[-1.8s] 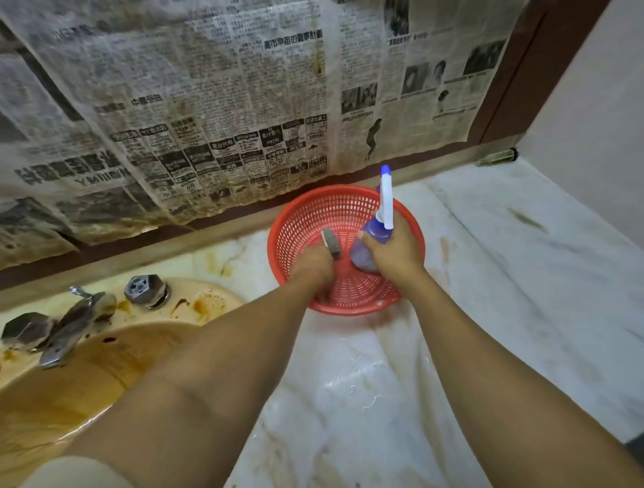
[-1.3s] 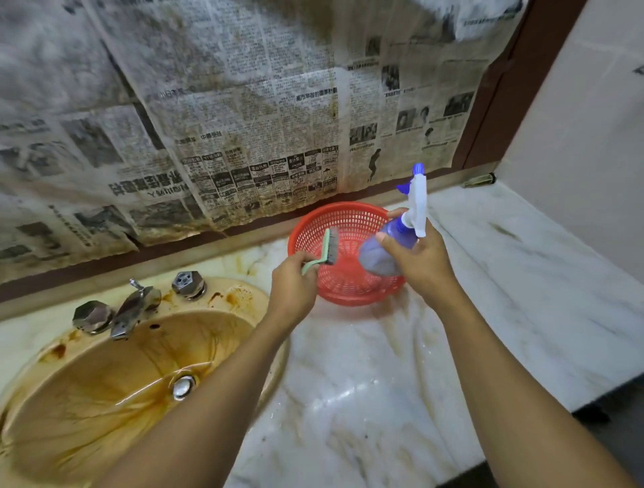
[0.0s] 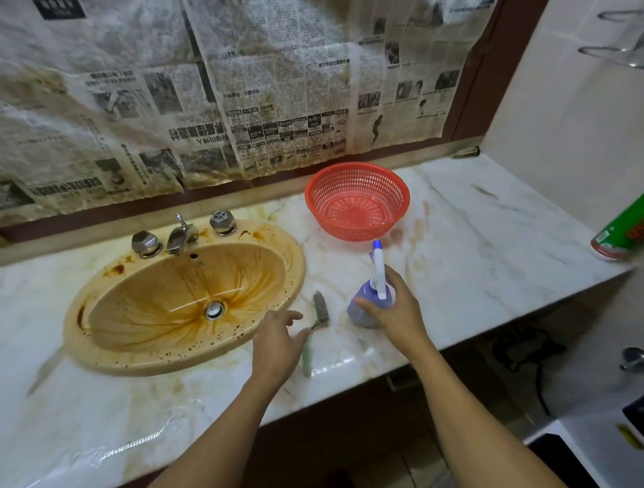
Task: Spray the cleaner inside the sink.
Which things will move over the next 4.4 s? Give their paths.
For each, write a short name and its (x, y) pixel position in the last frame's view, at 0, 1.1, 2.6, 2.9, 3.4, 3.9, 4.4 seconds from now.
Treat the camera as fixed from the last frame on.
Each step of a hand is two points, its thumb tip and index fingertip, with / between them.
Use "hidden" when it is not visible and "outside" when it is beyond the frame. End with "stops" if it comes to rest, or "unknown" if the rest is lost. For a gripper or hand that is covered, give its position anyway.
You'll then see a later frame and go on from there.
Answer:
purple spray bottle with white trigger head: (371, 297) (187, 373) (182, 369) (173, 361) (158, 353) (131, 358) (144, 350)
left hand: (308, 327)/(302, 316) (185, 428)/(186, 387) (183, 418)/(174, 378) (171, 411)/(170, 377) (152, 406)/(153, 363) (126, 412)/(125, 369) (131, 401)/(132, 358)
right hand: (358, 297)/(371, 269) (173, 317)/(192, 315) (172, 318)/(188, 314) (155, 310)/(180, 304) (149, 299)/(168, 302) (124, 303)/(141, 297) (152, 298)/(167, 292)

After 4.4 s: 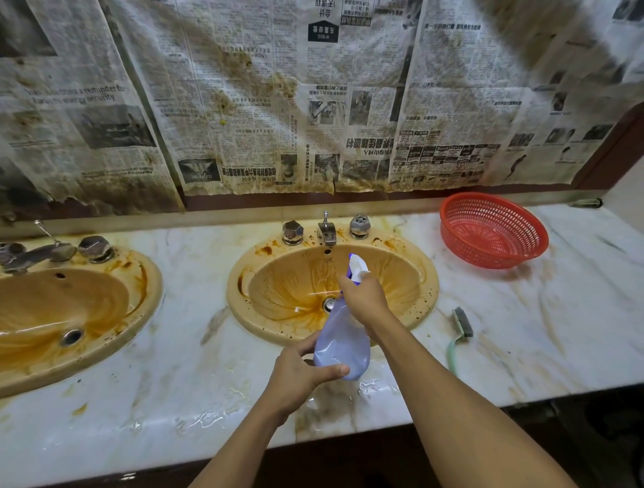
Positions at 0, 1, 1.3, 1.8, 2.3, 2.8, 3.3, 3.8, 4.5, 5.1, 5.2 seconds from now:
purple spray bottle with white trigger head: (345, 324) (306, 356) (294, 370) (317, 388) (355, 416) (391, 430) (437, 419) (452, 394) (441, 385) (417, 349) (411, 343)
left hand: (352, 365)/(338, 329) (314, 404)/(307, 374) (303, 418)/(292, 387) (338, 440)/(317, 409) (384, 472)/(356, 438) outside/(395, 453) (474, 482)/(450, 448) (483, 456)/(441, 410) (459, 424)/(444, 393) (426, 373)/(417, 356) (420, 365)/(412, 345)
right hand: (344, 280)/(347, 278) (298, 317)/(299, 314) (284, 326)/(279, 318) (298, 345)/(296, 337) (327, 372)/(321, 363) (354, 378)/(357, 379) (401, 365)/(400, 360) (431, 346)/(422, 331) (424, 341)/(419, 336) (408, 308)/(405, 285) (402, 306)/(396, 287)

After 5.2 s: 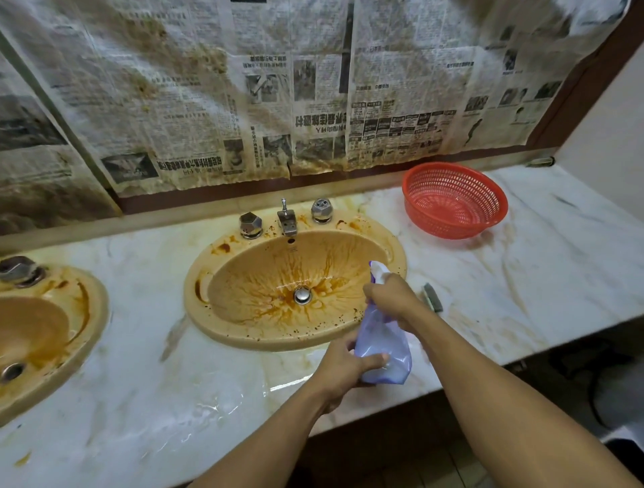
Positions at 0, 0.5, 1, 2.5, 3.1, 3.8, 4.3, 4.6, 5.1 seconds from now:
purple spray bottle with white trigger head: (381, 330) (380, 302) (380, 286) (397, 286) (365, 292) (369, 295) (440, 282) (447, 275) (442, 287)
left hand: (391, 354)/(382, 332) (257, 327)/(230, 294) (186, 321)/(169, 308) stops
right hand: (369, 293)/(362, 272) (339, 292)/(340, 293) (339, 293)/(335, 293) (359, 291)/(351, 292) (328, 290)/(314, 294) (326, 296)/(324, 298) (400, 291)/(398, 288) (408, 277)/(404, 280) (401, 271)/(397, 271)

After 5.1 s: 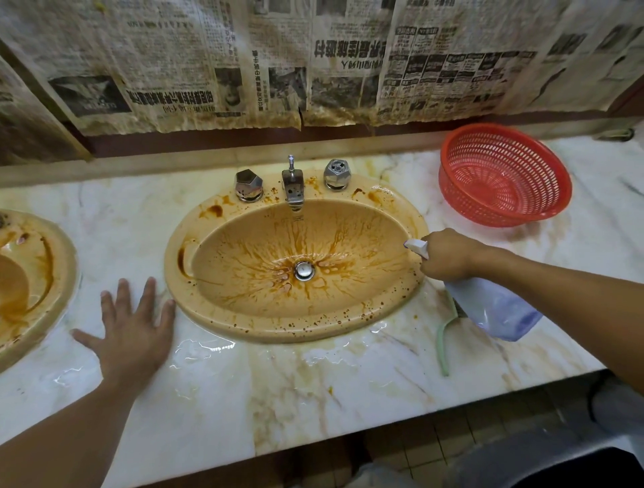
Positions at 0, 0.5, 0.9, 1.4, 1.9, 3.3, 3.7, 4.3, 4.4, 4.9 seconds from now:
purple spray bottle with white trigger head: (477, 295) (478, 295) (437, 280) (378, 316) (338, 363) (521, 366) (536, 358) (486, 311) (480, 309) (433, 311)
left hand: (167, 301)/(148, 281) (166, 301)/(148, 281) (165, 301)/(147, 281) (164, 302)/(146, 282) (162, 304)/(145, 281) (417, 307)/(402, 276) (445, 311)/(425, 279) (481, 353)/(470, 313) (479, 349)/(464, 309) (430, 347)/(426, 307)
right hand: (428, 268)/(421, 265) (425, 268)/(425, 268) (391, 244)/(394, 243) (331, 276)/(329, 273) (295, 320)/(289, 322) (499, 300)/(503, 308) (504, 293)/(514, 303) (462, 261)/(466, 258) (457, 259)/(470, 250) (416, 258)/(401, 223)

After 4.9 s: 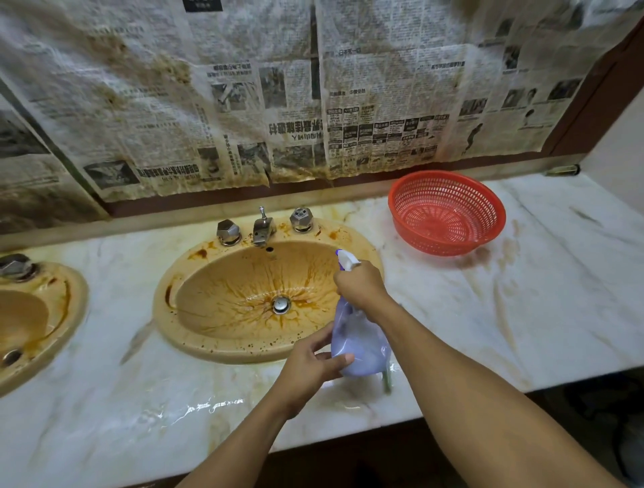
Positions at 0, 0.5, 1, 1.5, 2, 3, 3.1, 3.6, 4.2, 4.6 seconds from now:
purple spray bottle with white trigger head: (358, 323) (272, 325) (225, 332) (206, 331) (198, 330) (159, 366) (154, 368) (142, 380) (163, 444) outside
left hand: (350, 352)/(349, 319) (247, 346)/(261, 321) (198, 355)/(214, 335) (175, 357)/(190, 331) (165, 355)/(182, 332) (126, 395)/(145, 376) (121, 398)/(140, 377) (110, 412)/(129, 391) outside/(145, 462) outside
right hand: (344, 279)/(336, 252) (275, 282)/(273, 269) (222, 289)/(230, 286) (206, 281)/(218, 278) (208, 281)/(219, 279) (159, 321)/(159, 320) (151, 323)/(152, 320) (144, 330)/(138, 331) (157, 387)/(159, 368) (190, 455)/(192, 431)

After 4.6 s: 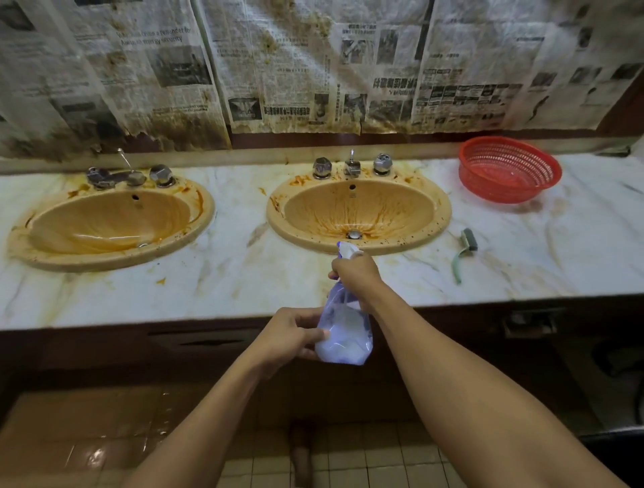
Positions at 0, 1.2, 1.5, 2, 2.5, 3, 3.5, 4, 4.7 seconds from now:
purple spray bottle with white trigger head: (346, 312) (371, 322) (393, 330) (411, 329) (429, 329) (436, 321) (437, 309) (417, 290) (428, 266)
left hand: (327, 331)/(340, 315) (351, 344)/(363, 324) (373, 352)/(390, 334) (389, 348)/(408, 329) (410, 345)/(429, 329) (412, 334)/(437, 323) (412, 314)/(432, 309) (392, 291)/(412, 289) (404, 263)/(425, 261)
right hand: (339, 270)/(336, 261) (360, 282)/(356, 279) (394, 287)/(386, 286) (415, 287)/(409, 272) (432, 287)/(427, 270) (445, 280)/(441, 261) (446, 272)/(441, 268) (430, 260)/(425, 259) (439, 242)/(438, 238)

